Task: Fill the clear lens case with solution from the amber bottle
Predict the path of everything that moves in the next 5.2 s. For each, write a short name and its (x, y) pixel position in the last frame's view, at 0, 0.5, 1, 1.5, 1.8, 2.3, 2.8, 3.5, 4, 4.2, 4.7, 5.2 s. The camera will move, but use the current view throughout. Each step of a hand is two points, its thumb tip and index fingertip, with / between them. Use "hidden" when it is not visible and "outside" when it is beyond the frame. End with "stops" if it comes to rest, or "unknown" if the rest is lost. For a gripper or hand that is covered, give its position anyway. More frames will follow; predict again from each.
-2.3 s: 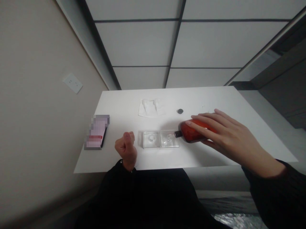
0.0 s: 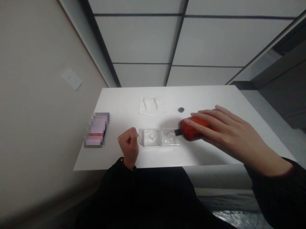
amber bottle: (197, 128) (197, 128) (196, 127) (196, 127) (196, 126) (194, 126) (191, 127) (185, 124) (189, 119) (188, 120) stops
left hand: (133, 128)/(131, 145) (134, 128)/(131, 145) (134, 128)/(131, 145) (134, 128)/(131, 145) (134, 128)/(130, 145) (134, 127)/(131, 144) (134, 125)/(130, 142) (135, 123)/(130, 139) stops
right hand: (206, 126)/(187, 121) (207, 126)/(187, 120) (206, 126)/(185, 121) (206, 126)/(184, 121) (207, 126)/(184, 121) (204, 126)/(181, 122) (194, 126)/(176, 122) (185, 123)/(175, 123) (176, 125)/(175, 124) (174, 127)/(174, 126) (171, 127)/(173, 126) (169, 129)/(173, 127)

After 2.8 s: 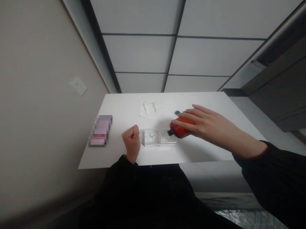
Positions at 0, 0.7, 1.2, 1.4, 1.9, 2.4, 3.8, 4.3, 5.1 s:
amber bottle: (185, 125) (181, 123) (183, 119) (182, 119) (180, 118) (181, 118) stops
right hand: (188, 124)/(173, 121) (180, 122)/(172, 122) (172, 124)/(172, 124) (171, 125)/(171, 125) (169, 125)/(170, 125) (167, 127)/(170, 126) (172, 126)/(174, 126) stops

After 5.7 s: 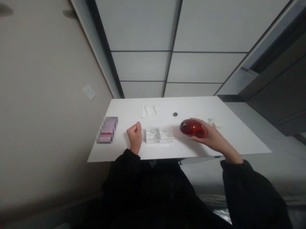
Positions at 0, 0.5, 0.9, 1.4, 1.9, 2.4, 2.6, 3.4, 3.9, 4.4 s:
amber bottle: (193, 128) (187, 130) (184, 130) stops
black bottle cap: (175, 114) (175, 114) (175, 114) (175, 114) (175, 114) (175, 114) (175, 113) (193, 117) (188, 121) (188, 122)
right hand: (189, 136)/(188, 120) (182, 135)/(190, 119) (178, 135)/(185, 121) (204, 126)/(206, 135) (193, 127)/(202, 134) (176, 115)/(176, 109) (174, 117)/(172, 112) (191, 120)/(192, 116) (185, 124)/(189, 120) (185, 124)/(190, 118)

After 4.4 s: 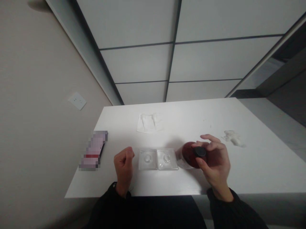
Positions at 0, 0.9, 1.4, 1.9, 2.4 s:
amber bottle: (191, 155) (191, 153) (188, 141) (184, 138) (184, 139)
black bottle cap: (200, 152) (202, 153) (198, 134) (192, 128) (189, 128)
clear lens case: (158, 159) (157, 159) (158, 152) (156, 140) (155, 143)
left hand: (130, 148)/(126, 164) (158, 174)/(148, 148) (161, 163)/(160, 137) (160, 148)/(159, 123) (144, 118)/(140, 115)
right hand: (195, 155)/(204, 147) (196, 154)/(193, 148) (192, 132)/(189, 127) (188, 128)/(183, 122) (161, 199)/(150, 175)

